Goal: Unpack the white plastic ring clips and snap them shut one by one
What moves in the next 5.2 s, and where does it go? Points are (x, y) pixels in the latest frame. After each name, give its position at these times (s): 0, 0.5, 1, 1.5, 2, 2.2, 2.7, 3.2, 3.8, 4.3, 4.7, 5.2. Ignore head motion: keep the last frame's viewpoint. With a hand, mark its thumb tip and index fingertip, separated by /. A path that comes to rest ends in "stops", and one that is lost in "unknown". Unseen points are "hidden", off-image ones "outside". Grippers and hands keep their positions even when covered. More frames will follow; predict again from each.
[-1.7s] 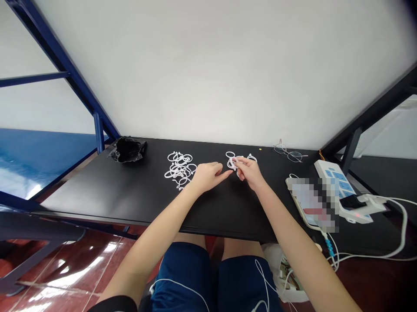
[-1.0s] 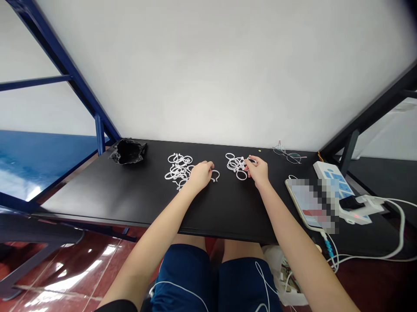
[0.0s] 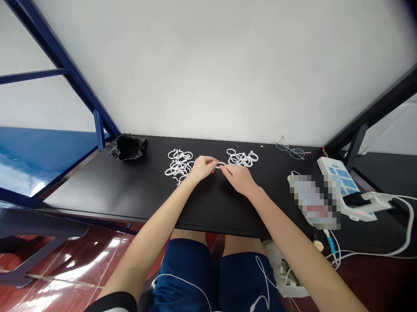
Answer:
white plastic ring clip: (220, 165) (220, 165) (221, 163) (240, 158) (241, 158) hidden hidden hidden hidden hidden hidden hidden
white plastic ring clip: hidden hidden hidden hidden hidden hidden (211, 167) (218, 167) (227, 165) stops
left hand: (216, 163)/(219, 165) (217, 163)/(220, 165) (218, 161)/(220, 162) (218, 163)/(222, 162) (216, 164)/(220, 163) (203, 165)/(208, 160) (211, 170)/(217, 165) (223, 163)/(219, 160) (227, 173)/(226, 164) (223, 170)/(218, 172) stops
right hand: (222, 167)/(229, 178) (223, 167)/(230, 179) (224, 165)/(228, 176) (239, 156)/(241, 165) (240, 158)/(242, 160) (239, 159)/(240, 163) (237, 159)/(239, 164) (226, 161)/(224, 163) (231, 159)/(231, 159) stops

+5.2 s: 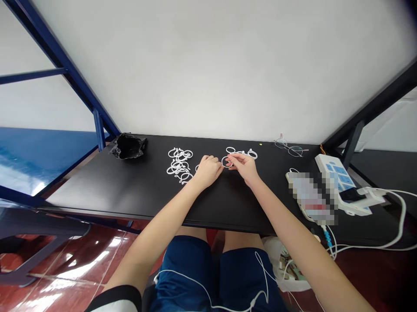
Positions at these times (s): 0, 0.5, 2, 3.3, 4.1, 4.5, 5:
white plastic ring clip: (226, 162) (253, 151) hidden hidden hidden hidden hidden
white plastic ring clip: (199, 169) hidden (219, 162) (225, 170) (246, 155) hidden hidden
left hand: (223, 166)/(220, 171) (222, 166)/(222, 166) (217, 158)/(217, 161) (229, 179)/(231, 169) (215, 159)/(215, 154) (192, 155)/(195, 150) (192, 156)/(197, 153)
right hand: (229, 157)/(228, 157) (258, 148)/(258, 149) (234, 155)/(234, 153) (222, 165)/(226, 168) (247, 151)/(249, 150) stops

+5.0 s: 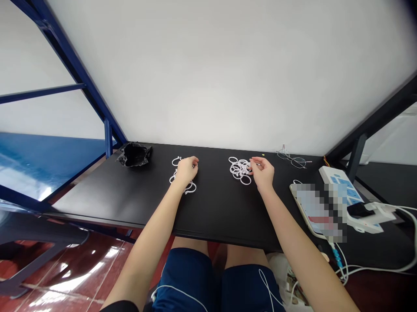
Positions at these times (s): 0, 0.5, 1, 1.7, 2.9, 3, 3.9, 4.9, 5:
white plastic ring clip: hidden (209, 166) (216, 179) (218, 178) (246, 166) hidden hidden hidden hidden
white plastic ring clip: hidden hidden hidden hidden (201, 169) (201, 169) (205, 169) (219, 170) (218, 170)
left hand: (195, 165)/(199, 162) (209, 161)/(207, 155) (219, 168)/(220, 163) (221, 168)/(223, 177) (194, 157)/(197, 154) (189, 158)/(192, 155) (212, 161)/(215, 162) (220, 170)/(223, 169) (221, 166)/(222, 171)
right hand: (251, 161)/(252, 159) (241, 162)/(240, 162) (219, 186)/(218, 180) (220, 183)/(221, 186) (247, 166)/(248, 165) (248, 165)/(248, 164) (222, 176)/(221, 174) (224, 172)/(223, 180) (223, 173)/(222, 180)

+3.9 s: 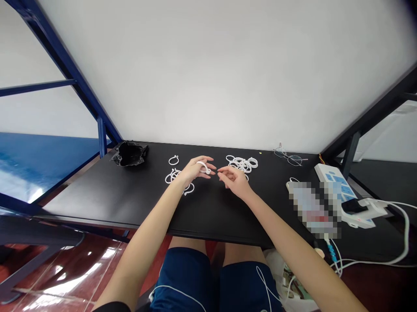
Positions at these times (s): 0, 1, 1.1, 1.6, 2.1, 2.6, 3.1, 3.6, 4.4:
white plastic ring clip: (203, 167) (216, 168) (216, 168) (217, 170) (245, 157) hidden hidden hidden hidden
white plastic ring clip: hidden hidden hidden hidden hidden hidden (200, 169) (214, 173) (212, 174)
left hand: (209, 159)/(213, 160) (218, 168)/(220, 168) (218, 165)/(219, 170) (217, 162)/(218, 169) (208, 161)/(208, 160) (198, 169)/(201, 164) (207, 167)/(205, 161) (221, 167)/(214, 163) (218, 165)/(216, 167)
right hand: (219, 174)/(218, 173) (221, 171)/(220, 178) (220, 171)/(219, 179) (219, 172)/(217, 178) (248, 158)/(250, 158) (244, 163)/(245, 162) (245, 160)/(245, 160) (216, 181)/(217, 174) (217, 180)/(217, 179)

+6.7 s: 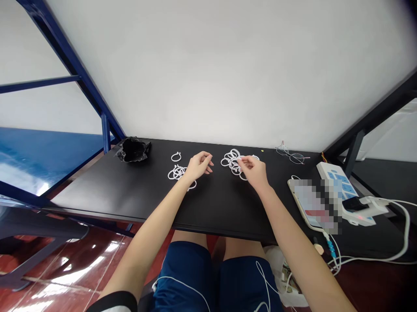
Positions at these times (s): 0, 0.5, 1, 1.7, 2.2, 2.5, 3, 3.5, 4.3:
white plastic ring clip: (195, 165) (197, 165) (202, 167) (216, 168) (216, 168) (216, 168) (216, 169) (250, 151) hidden
left hand: (211, 156)/(212, 158) (194, 164)/(198, 160) (196, 165)/(200, 162) (211, 167)/(216, 163) (213, 167)/(217, 164) (213, 167)/(217, 164) (213, 168)/(217, 165) (210, 157)/(211, 157) (180, 160)/(183, 156)
right hand: (238, 162)/(238, 163) (245, 161)/(246, 162) (247, 158)/(247, 159) (215, 178)/(219, 177) (220, 174)/(224, 182) (220, 174)/(224, 183) (219, 174)/(224, 183) (248, 157)/(246, 165) (250, 157)/(251, 165)

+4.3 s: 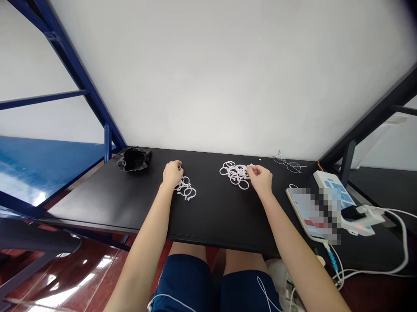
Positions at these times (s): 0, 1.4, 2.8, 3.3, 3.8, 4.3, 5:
white plastic ring clip: (178, 166) (221, 186) (222, 184) (221, 184) (242, 171) hidden hidden
tangled bunch of white ring clips: (182, 183) (182, 183) (182, 183) (182, 183) (182, 183) (179, 184) (203, 175)
left hand: (180, 169)/(183, 164) (222, 186)/(224, 182) (221, 185)/(224, 180) (221, 185)/(224, 180) (206, 161)/(205, 160) (180, 169)/(181, 165) (203, 166)/(201, 162)
right hand: (248, 166)/(250, 174) (222, 175)/(234, 189) (225, 177)/(233, 187) (225, 177)/(233, 187) (248, 167)/(248, 175) (247, 165)/(251, 176) (235, 170)/(237, 176)

